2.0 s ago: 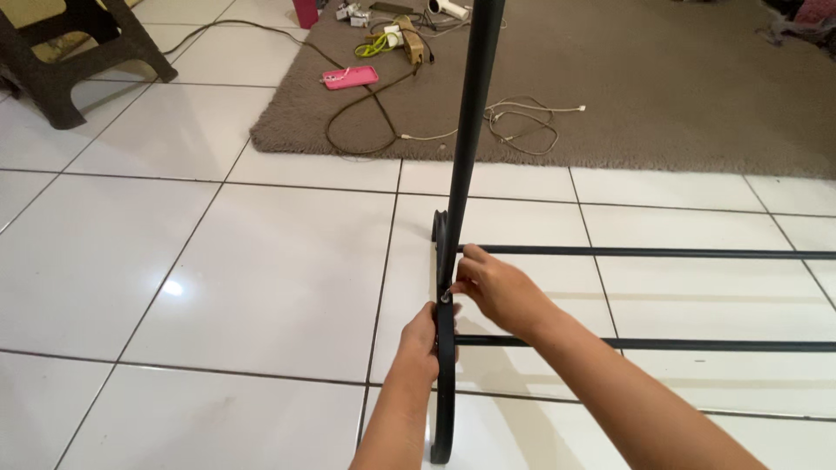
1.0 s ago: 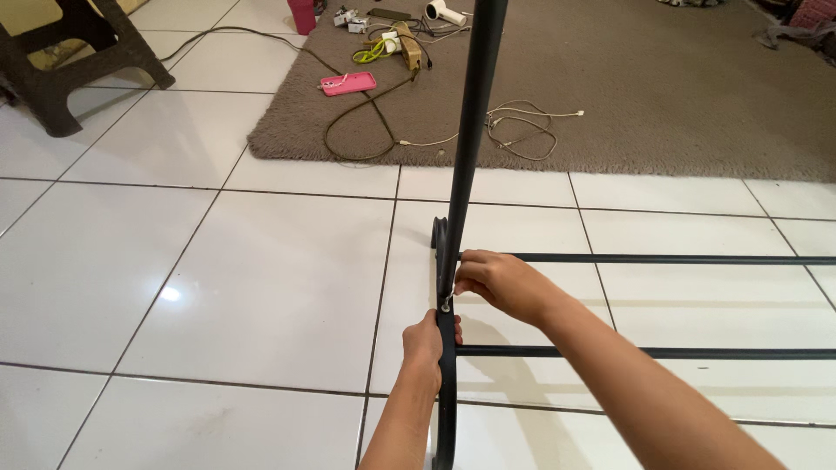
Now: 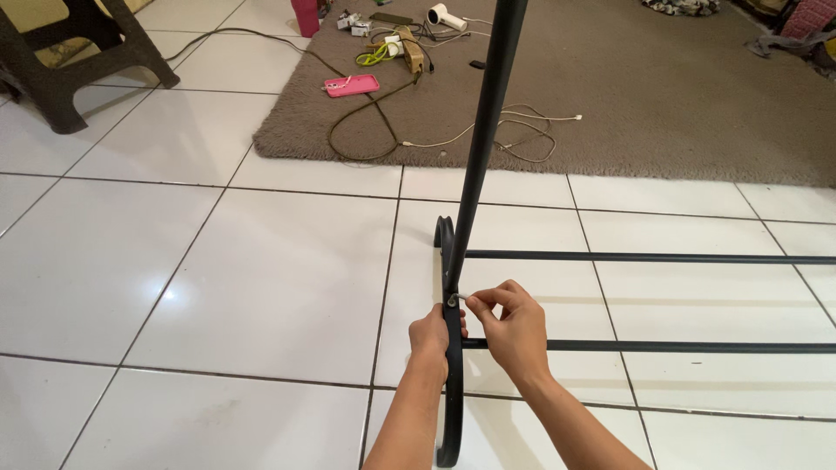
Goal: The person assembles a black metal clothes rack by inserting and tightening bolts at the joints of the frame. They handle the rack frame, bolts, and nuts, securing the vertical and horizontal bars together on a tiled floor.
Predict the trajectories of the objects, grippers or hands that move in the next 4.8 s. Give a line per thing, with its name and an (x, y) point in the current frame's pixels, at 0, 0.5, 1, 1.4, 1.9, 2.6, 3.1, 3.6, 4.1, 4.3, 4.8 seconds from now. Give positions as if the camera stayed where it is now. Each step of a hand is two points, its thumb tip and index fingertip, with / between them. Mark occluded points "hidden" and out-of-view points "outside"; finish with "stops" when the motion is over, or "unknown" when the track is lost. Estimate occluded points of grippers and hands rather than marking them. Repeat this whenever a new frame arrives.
silver hex key: (461, 296) (461, 306) (458, 304) (458, 302) (457, 299) (459, 287) (457, 295) (457, 292) (455, 290) (457, 291) (475, 309)
left hand: (443, 306)/(462, 316) (441, 305)/(458, 317) (443, 307)/(458, 317) (445, 304)/(457, 315) (442, 306)/(459, 318) (438, 314)/(458, 307) (434, 310)/(457, 308) (436, 308)/(461, 307) (436, 310)/(463, 309) (436, 307)/(464, 309) (427, 297)/(464, 311)
right hand: (469, 300)/(470, 305) (464, 312)/(464, 319) (462, 311)/(462, 319) (466, 310)/(464, 321) (465, 298)/(462, 292) (465, 284)/(465, 272) (461, 289)/(469, 284) (472, 285)/(465, 282) (463, 276)/(461, 277) (466, 277)/(461, 279) (478, 283)/(475, 285)

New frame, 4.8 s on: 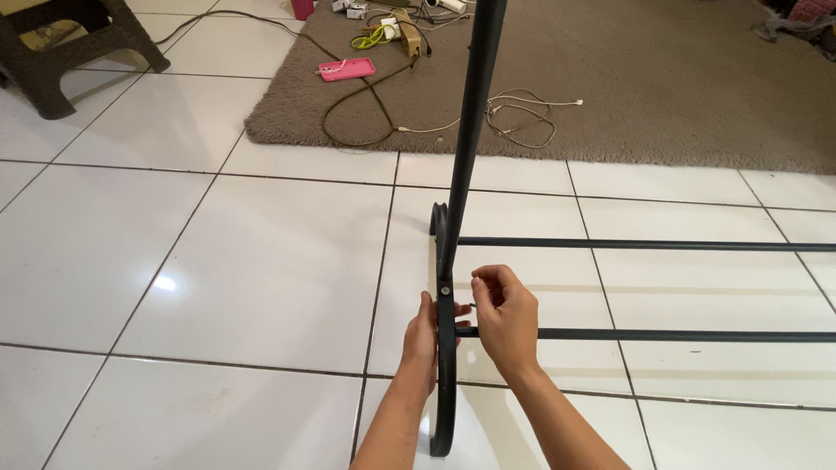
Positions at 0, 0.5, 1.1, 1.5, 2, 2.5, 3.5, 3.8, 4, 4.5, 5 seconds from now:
left hand: (424, 291)/(463, 305) (432, 297)/(454, 312) (406, 295)/(447, 314) (407, 294)/(439, 312) (393, 300)/(430, 320) (398, 304)/(436, 318) (404, 300)/(443, 297) (402, 306)/(436, 296) (403, 298)/(444, 290) (398, 303)/(433, 288) (414, 297)/(434, 285)

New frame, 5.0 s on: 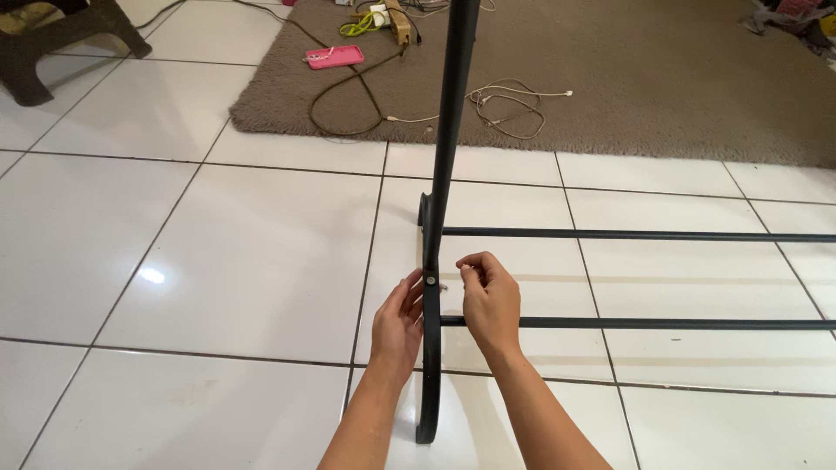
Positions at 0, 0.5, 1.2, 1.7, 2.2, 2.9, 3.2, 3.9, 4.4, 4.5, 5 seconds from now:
silver hex key: hidden hidden hidden hidden hidden (508, 266) (500, 250) (418, 263) (410, 271) stops
silver bolt: (430, 281) (438, 273) (465, 260) (461, 262) (458, 263) (458, 263) (458, 263) hidden hidden hidden hidden
left hand: (404, 286)/(424, 274) (428, 285)/(418, 268) (418, 287)/(433, 274) (443, 305)/(435, 302) (451, 299)/(450, 282) (421, 235)/(435, 245) (414, 247)/(430, 255) (392, 261)/(403, 272) (388, 269)/(405, 280) (389, 270)/(404, 280) (387, 269)/(400, 285)
right hand: (468, 267)/(458, 272) (440, 284)/(441, 275) (475, 256)/(471, 255) (467, 286)/(471, 287) (466, 288)/(472, 286) (504, 252)/(497, 254) (496, 250)/(490, 259) (421, 269)/(420, 262) (413, 271)/(408, 269) stops

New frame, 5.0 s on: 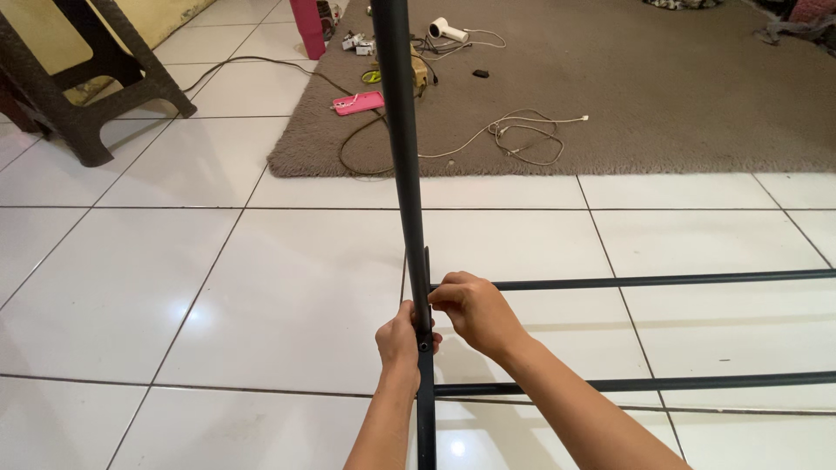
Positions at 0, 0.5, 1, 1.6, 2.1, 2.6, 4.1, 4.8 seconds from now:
right hand: (438, 303)/(430, 302) (430, 305)/(422, 302) (421, 306)/(424, 310) (434, 310)/(428, 308) (446, 306)/(431, 303) (434, 297)/(424, 300) (422, 305)/(414, 304) (419, 302)/(414, 292)

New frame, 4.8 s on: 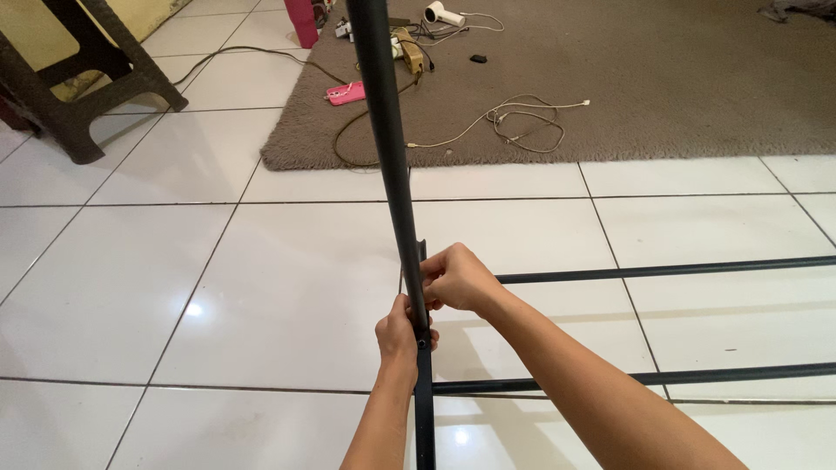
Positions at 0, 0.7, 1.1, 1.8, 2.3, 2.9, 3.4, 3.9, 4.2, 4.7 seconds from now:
silver hex key: hidden (400, 294) (404, 312) (408, 317) (439, 248) (435, 301) (438, 300) (441, 299) (459, 287) (443, 300)
left hand: (407, 296)/(424, 312) (407, 296)/(422, 311) (406, 310)/(425, 310) (412, 315)/(430, 316) (412, 312)/(424, 310) (413, 305)/(434, 316) (399, 310)/(427, 318) (403, 305)/(430, 297) (399, 306)/(425, 301) (392, 302)/(424, 297)
right hand: (418, 296)/(413, 286) (412, 301)/(410, 292) (419, 310)/(410, 310) (417, 302)/(410, 311) (450, 252)/(438, 256) (447, 290)/(436, 302) (451, 288)/(437, 301) (452, 287)/(443, 299) (476, 282)/(465, 291) (458, 292)/(452, 299)

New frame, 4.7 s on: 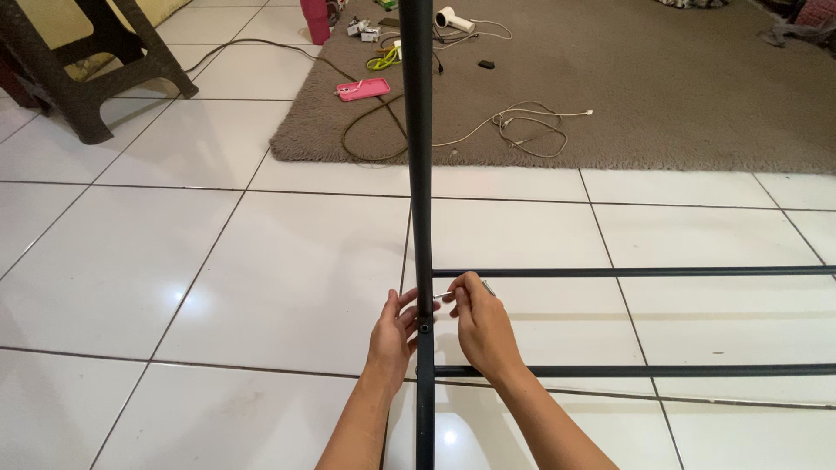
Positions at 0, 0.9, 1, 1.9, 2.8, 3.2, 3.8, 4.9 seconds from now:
left hand: (393, 296)/(424, 293) (378, 296)/(420, 297) (382, 297)/(423, 301) (374, 292)/(424, 299) (373, 295)/(420, 299) (384, 295)/(425, 299) (378, 295)/(418, 293) (381, 302)/(416, 306)
right hand: (459, 287)/(452, 295) (449, 288)/(437, 295) stops

